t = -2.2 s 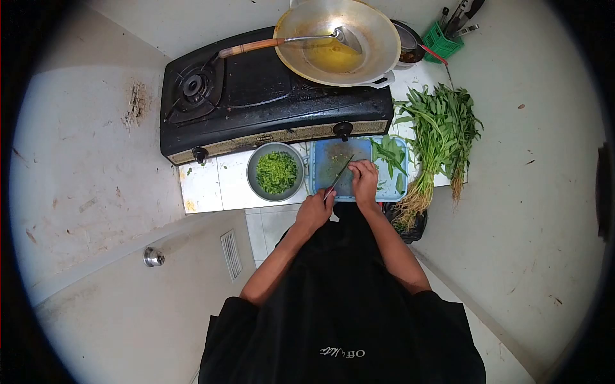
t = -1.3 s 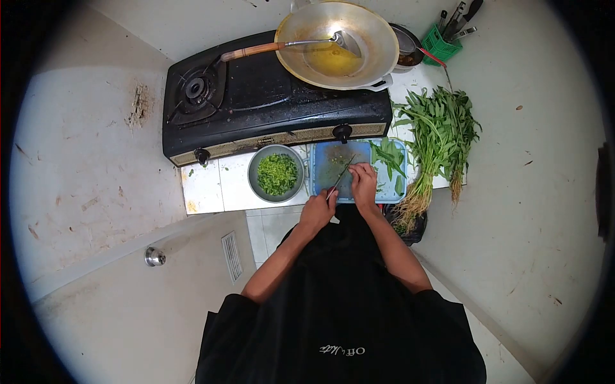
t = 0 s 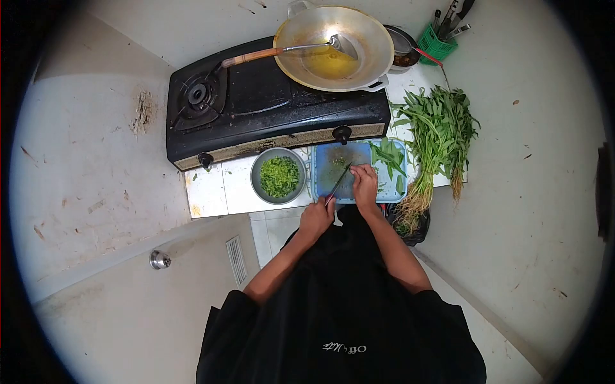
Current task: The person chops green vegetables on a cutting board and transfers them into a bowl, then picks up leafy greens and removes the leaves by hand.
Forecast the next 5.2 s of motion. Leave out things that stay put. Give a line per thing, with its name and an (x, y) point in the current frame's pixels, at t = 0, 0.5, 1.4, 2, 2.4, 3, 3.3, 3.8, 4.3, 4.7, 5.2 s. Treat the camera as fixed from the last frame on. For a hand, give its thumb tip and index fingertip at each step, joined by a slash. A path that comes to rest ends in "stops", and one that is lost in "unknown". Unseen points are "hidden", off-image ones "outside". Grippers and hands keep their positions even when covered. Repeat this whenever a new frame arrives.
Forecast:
left hand: (334, 197)/(324, 201) (337, 195)/(329, 199) (338, 194)/(330, 199) (336, 192)/(326, 197) (341, 189)/(332, 195) (339, 190)/(329, 195) (339, 193)/(330, 196) (336, 196)/(325, 201) (339, 192)/(331, 197) (343, 187)/(335, 192) (335, 191)/(327, 195)

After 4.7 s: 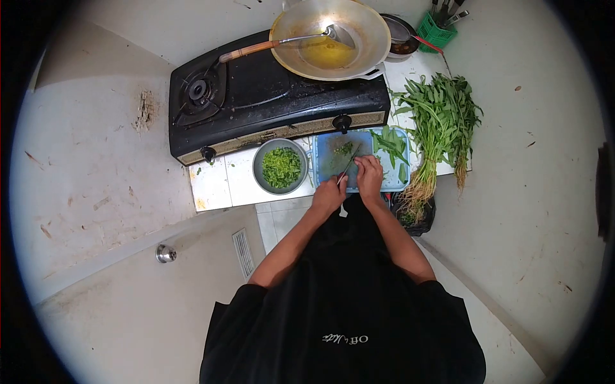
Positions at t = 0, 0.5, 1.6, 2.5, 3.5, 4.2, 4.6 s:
left hand: (345, 177)/(337, 181) (337, 180)/(329, 184) (342, 180)/(332, 184) (338, 188)/(327, 192) (344, 182)/(334, 188) stops

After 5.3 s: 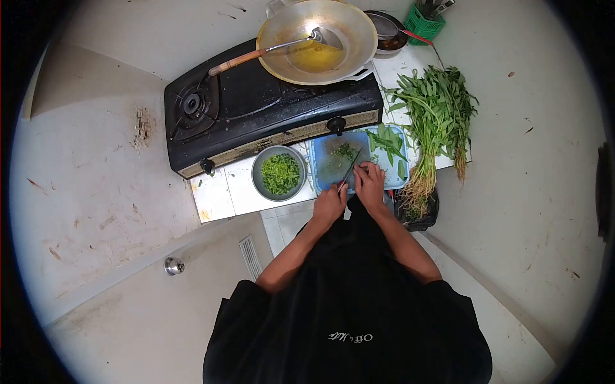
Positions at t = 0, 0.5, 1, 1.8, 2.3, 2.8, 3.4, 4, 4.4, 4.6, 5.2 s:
small kitchen knife: (349, 170) (344, 174) (349, 170) (347, 178) (348, 176) (351, 177) (336, 174) stops
stack of long green leaves: hidden hidden hidden hidden hidden hidden hidden (385, 146) (379, 156) (354, 164) (356, 168)
left hand: (344, 185)/(336, 189) (341, 187)/(332, 191) (345, 183)/(337, 188) (345, 188)/(338, 191) (344, 190)/(335, 193) (348, 189)/(339, 193) (337, 183)/(331, 189) (334, 185)/(326, 190) stops
right hand: (356, 171)/(355, 164) (357, 173)/(355, 163) (357, 174)/(355, 163) (356, 178)/(356, 164) (358, 176)/(359, 165) (358, 178)/(359, 167) (347, 169)/(349, 158) (387, 146)/(388, 141) (381, 151)/(383, 149) (359, 167)/(361, 164) (401, 165)/(405, 158)

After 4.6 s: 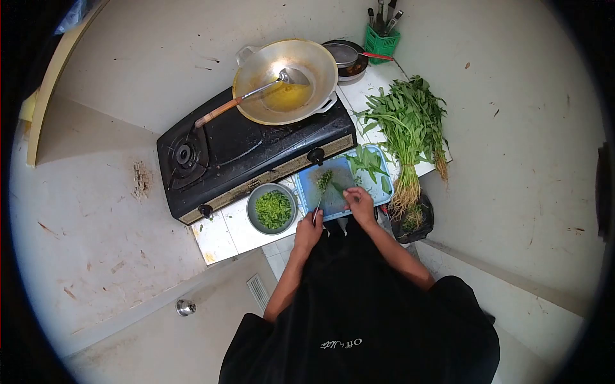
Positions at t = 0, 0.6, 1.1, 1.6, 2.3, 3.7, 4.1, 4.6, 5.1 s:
right hand: (344, 190)/(346, 187) (382, 180)/(385, 173) (375, 175)/(375, 165) (351, 180)/(351, 175) (354, 190)/(355, 184) (342, 177)/(342, 175) (346, 186)/(346, 186) (362, 174)/(364, 169) (371, 174)/(370, 164)

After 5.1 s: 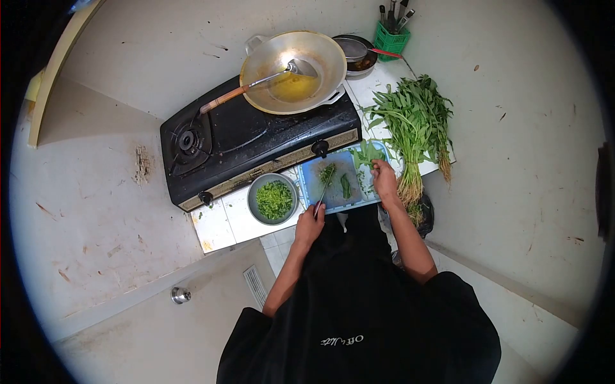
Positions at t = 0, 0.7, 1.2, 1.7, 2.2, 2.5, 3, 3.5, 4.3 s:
right hand: (375, 169)/(374, 159) (366, 151)/(367, 146) (349, 181)/(350, 177) (348, 177)/(351, 177) (352, 178)/(354, 174) (349, 188)/(348, 180) stops

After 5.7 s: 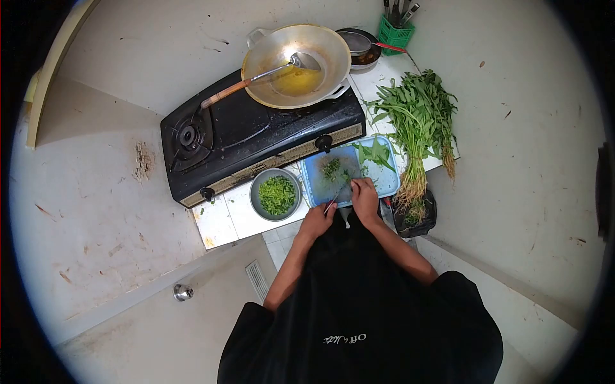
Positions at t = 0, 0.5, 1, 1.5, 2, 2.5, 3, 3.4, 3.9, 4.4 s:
small kitchen knife: (335, 196) (336, 197) (336, 196) (334, 197) (333, 200) (327, 193) (323, 193) (324, 191) (326, 193) (329, 191)

